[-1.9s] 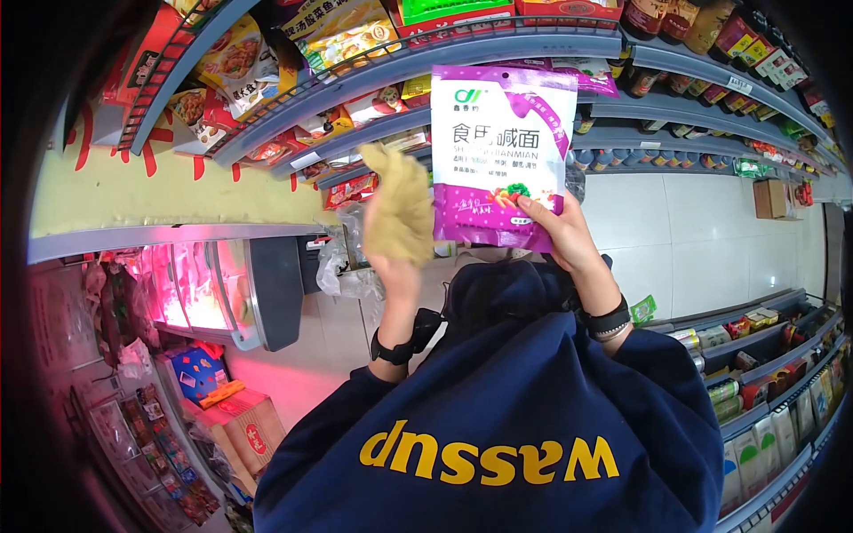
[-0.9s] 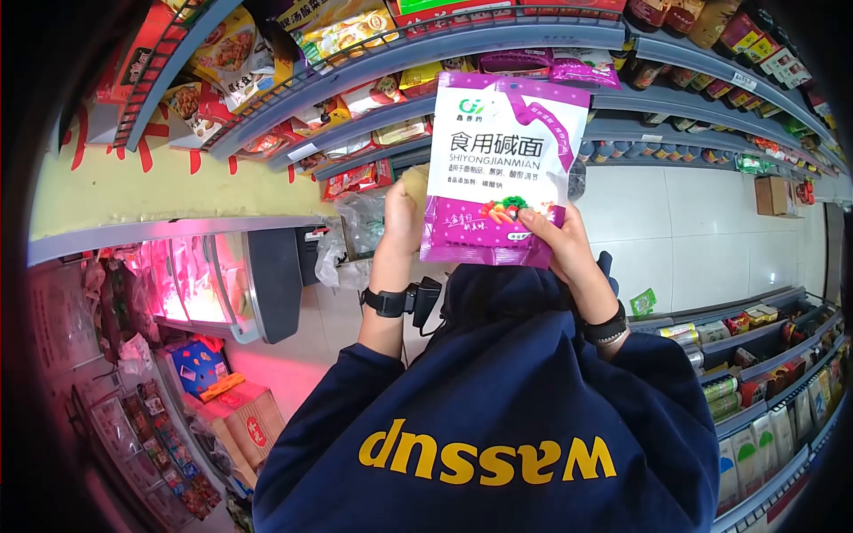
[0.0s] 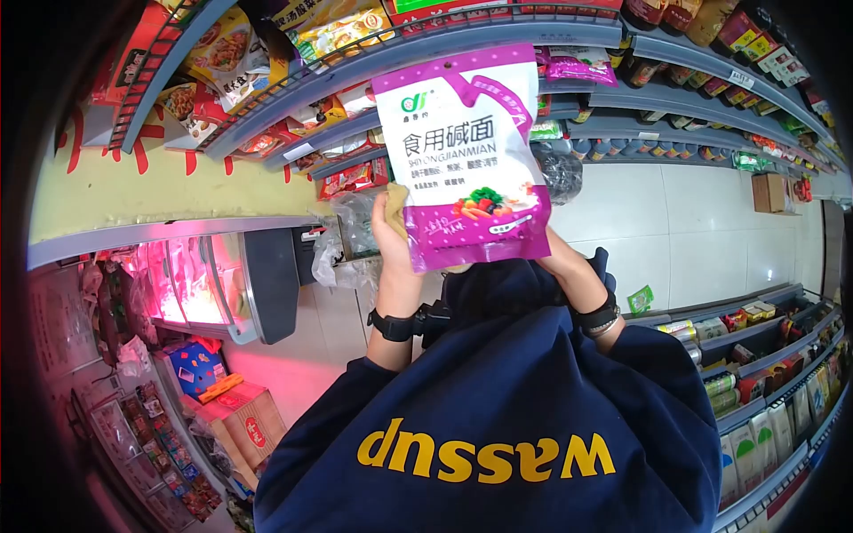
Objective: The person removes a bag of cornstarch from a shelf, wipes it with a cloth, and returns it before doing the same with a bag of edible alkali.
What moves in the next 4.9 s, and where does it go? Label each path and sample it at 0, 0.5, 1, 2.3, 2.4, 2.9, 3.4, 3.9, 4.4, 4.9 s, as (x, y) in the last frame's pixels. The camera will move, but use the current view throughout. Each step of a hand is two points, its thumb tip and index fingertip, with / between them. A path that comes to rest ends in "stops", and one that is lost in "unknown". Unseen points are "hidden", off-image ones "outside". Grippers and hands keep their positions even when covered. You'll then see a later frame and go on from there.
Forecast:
yellow-khaki cloth: (396, 207) (395, 216) (527, 249) (524, 208) (517, 198) (537, 201) (588, 137) (610, 153) (578, 183) (500, 229)
purple and white edible alkali bag: (462, 157) (461, 173) (442, 186) (459, 177) (460, 178) (477, 155) (554, 87) (571, 65) stops
left hand: (371, 194)/(402, 176) (372, 203)/(403, 180) (360, 216)/(392, 192) (433, 181)/(463, 172) (442, 180)/(470, 170) (456, 137)/(482, 134) (543, 113)/(543, 99) (559, 58)/(552, 49) (541, 121)/(545, 119) (484, 209)/(492, 209)
right hand: (503, 218)/(490, 190) (529, 193)/(507, 179) (506, 212)/(495, 193) (478, 261)/(476, 232) (475, 241)/(485, 194) (545, 167)/(543, 156) (601, 119)/(608, 109) (622, 142)/(623, 136) (590, 167)/(587, 161) (498, 201)/(501, 210)

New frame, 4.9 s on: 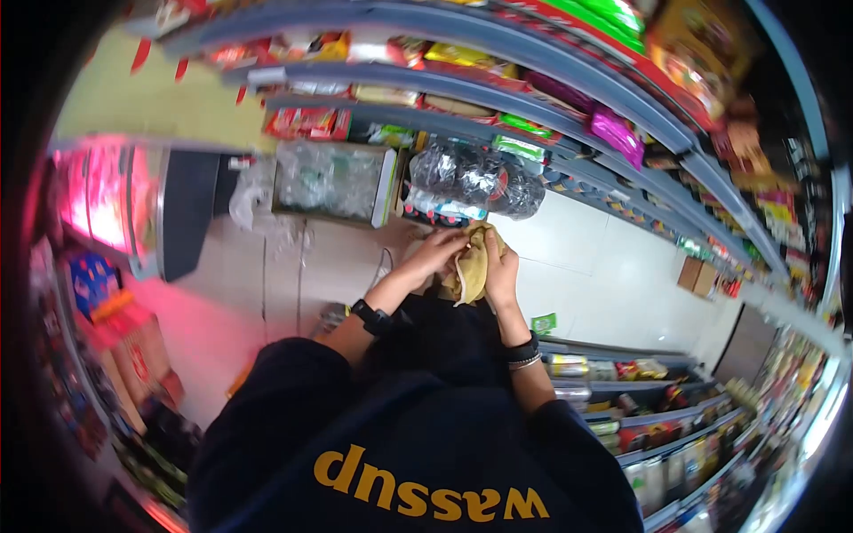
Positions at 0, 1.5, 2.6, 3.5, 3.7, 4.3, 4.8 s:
yellow-khaki cloth: (472, 264) (361, 238) (387, 239) (366, 210) (404, 207) (433, 201) (438, 195)
purple and white edible alkali bag: hidden hidden (458, 101) (434, 174) (425, 179) (423, 215) (445, 221)
left hand: (465, 239)/(469, 236) (343, 239)/(353, 233) (370, 241)/(389, 227) (374, 213)/(376, 196) (431, 221)/(400, 182) (417, 185)/(410, 169) (409, 176)/(406, 166)
right hand: (483, 236)/(478, 242) (467, 80)/(475, 70) (469, 79)/(474, 70) (448, 177)/(453, 170) (439, 210)/(438, 200) (425, 224)/(423, 210) (461, 230)/(460, 217)

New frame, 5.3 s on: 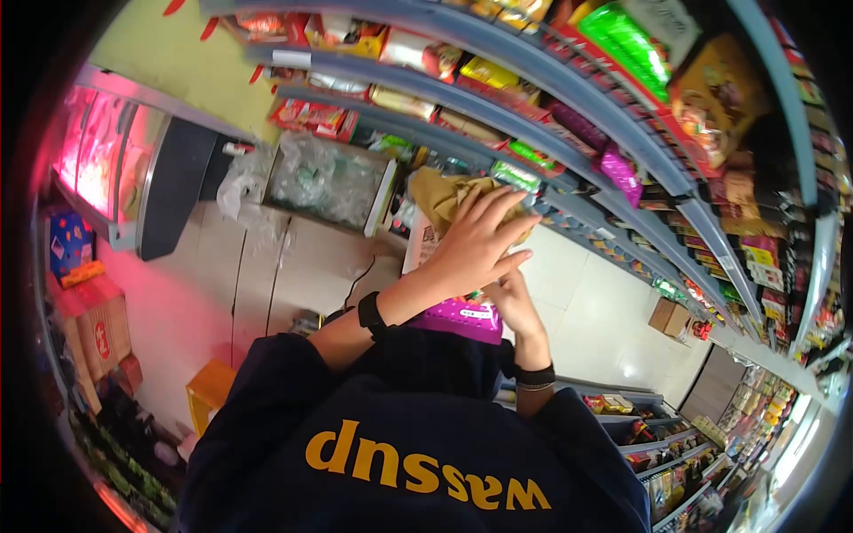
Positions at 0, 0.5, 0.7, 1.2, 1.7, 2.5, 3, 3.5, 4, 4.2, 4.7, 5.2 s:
yellow-khaki cloth: (450, 197) (516, 217) (506, 192) (462, 200) (594, 263) hidden hidden (624, 274) (574, 290) (609, 256) (616, 268) (602, 298)
purple and white edible alkali bag: (453, 273) (494, 296) (496, 293) (591, 282) (625, 277) (611, 258) (576, 238) (543, 226) (580, 248) (576, 263) stops
left hand: (519, 241)/(530, 209) (536, 239)/(531, 214) (529, 203)/(517, 184) (482, 168)/(469, 161) (621, 269)/(610, 241) (603, 241)/(603, 240) (568, 256)/(568, 228) (538, 242)/(543, 215) (553, 255)/(575, 246) (564, 258)/(580, 245) (551, 258)/(571, 245) (552, 256)/(568, 247)
right hand: (477, 280)/(481, 247) (496, 318)/(499, 285) (503, 308)/(517, 267) (607, 309)/(618, 267) (636, 290)/(633, 269) (628, 272)/(623, 249) (608, 250)/(581, 231) (654, 268)/(633, 247) (566, 298)/(590, 260) (607, 261)/(630, 224) (632, 265)/(625, 248) (608, 275)/(602, 264)

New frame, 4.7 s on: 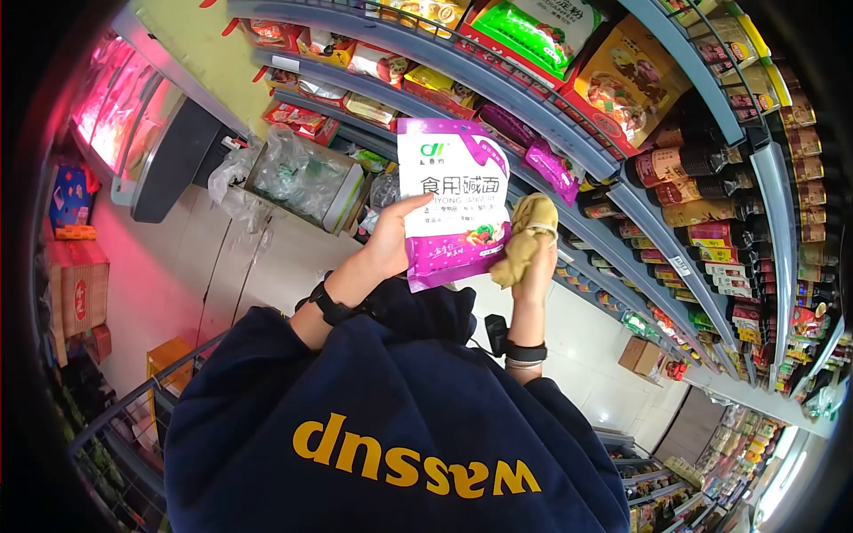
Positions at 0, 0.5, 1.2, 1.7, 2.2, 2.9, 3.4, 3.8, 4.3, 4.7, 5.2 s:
yellow-khaki cloth: (525, 236) (504, 258) (515, 236) (483, 199) (425, 242) (428, 215) (468, 240) (422, 259) (472, 245) (498, 259) (477, 292)
purple and white edible alkali bag: (454, 201) (457, 204) (450, 203) (448, 215) (436, 194) (449, 207) (428, 199) (430, 197) (419, 195) (432, 204) (445, 213)
left hand: (429, 194)/(457, 192) (432, 194)/(457, 196) (426, 194)/(450, 195) (429, 190)/(450, 193) (399, 170)/(432, 176) (410, 176)/(439, 184) (385, 170)/(419, 171) (385, 168)/(424, 170) (375, 168)/(412, 169) (396, 173)/(426, 177) (438, 209)/(447, 203)
right hand: (540, 231)/(536, 219) (507, 232)/(504, 225) (506, 235)/(521, 213) (479, 197)/(499, 169) (424, 260)/(431, 228) (425, 234)/(437, 199) (472, 264)/(476, 238) (435, 283)/(424, 258) (480, 261)/(477, 238) (509, 246)/(500, 236) (472, 260)/(469, 247)

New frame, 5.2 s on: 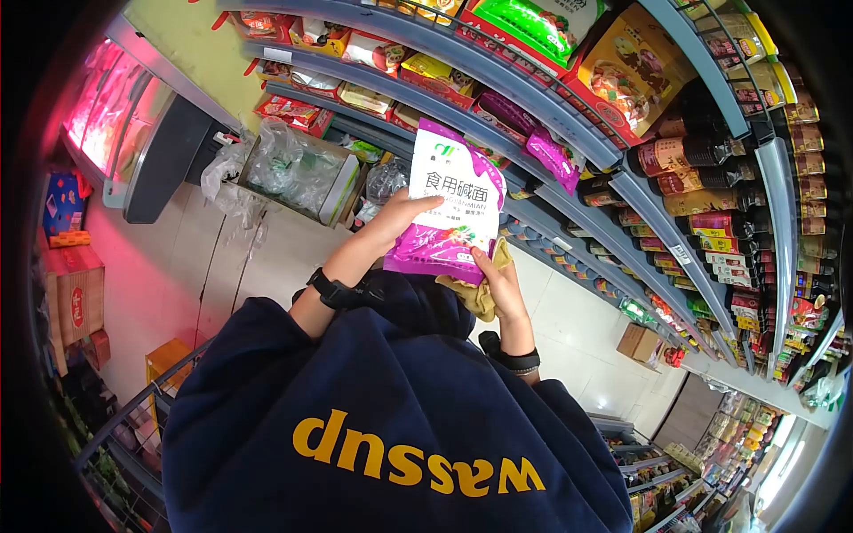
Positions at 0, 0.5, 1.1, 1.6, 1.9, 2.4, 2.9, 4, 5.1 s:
yellow-khaki cloth: (482, 284) (502, 276) (493, 222) (497, 204) (466, 235) (546, 278) (535, 328) (383, 195) (349, 236)
purple and white edible alkali bag: (448, 204) (496, 188) (503, 171) (486, 171) (474, 152) (521, 172) (556, 157) (550, 153) (550, 153)
left hand: (442, 200)/(450, 194) (457, 220)/(461, 197) (462, 220)/(469, 191) (456, 224)/(462, 200) (442, 205)/(447, 180) (497, 181)/(502, 171) (553, 141)/(551, 140) (373, 186)/(400, 181) (338, 236)/(346, 230)
right hand: (477, 251)/(473, 238) (510, 241)/(514, 229) (494, 239)/(504, 206) (495, 224)/(504, 187) (463, 257)/(455, 219) (556, 273)/(563, 255) (548, 324)/(552, 313) (392, 196)/(397, 173) (437, 104)/(447, 100)

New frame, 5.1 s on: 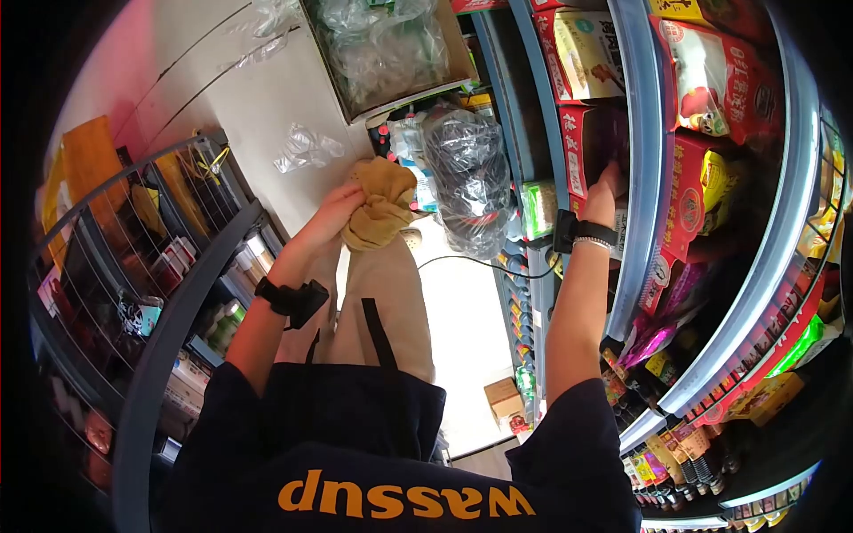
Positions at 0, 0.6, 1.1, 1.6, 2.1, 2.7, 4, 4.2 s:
yellow-khaki cloth: (380, 203) (413, 213) (421, 210) (485, 239) (519, 333) (599, 459) (563, 426) hidden
purple and white edible alkali bag: (606, 140) (606, 159) (570, 218) (535, 279) (578, 351) (583, 433) (578, 465) (588, 474)
left hand: (366, 191)/(382, 187) (404, 196)/(421, 194) (410, 197)/(430, 198) (502, 284)/(501, 256) (540, 364)/(533, 333) (582, 474)/(612, 459) (577, 431)/(576, 422) (598, 477)/(592, 469)
right hand: (619, 154)/(626, 156) (628, 170)/(633, 166) (577, 255)/(577, 245) (522, 327)/(534, 304) (552, 386)/(567, 367) (552, 455)/(562, 445) (561, 486)/(570, 473) (563, 486)/(576, 473)

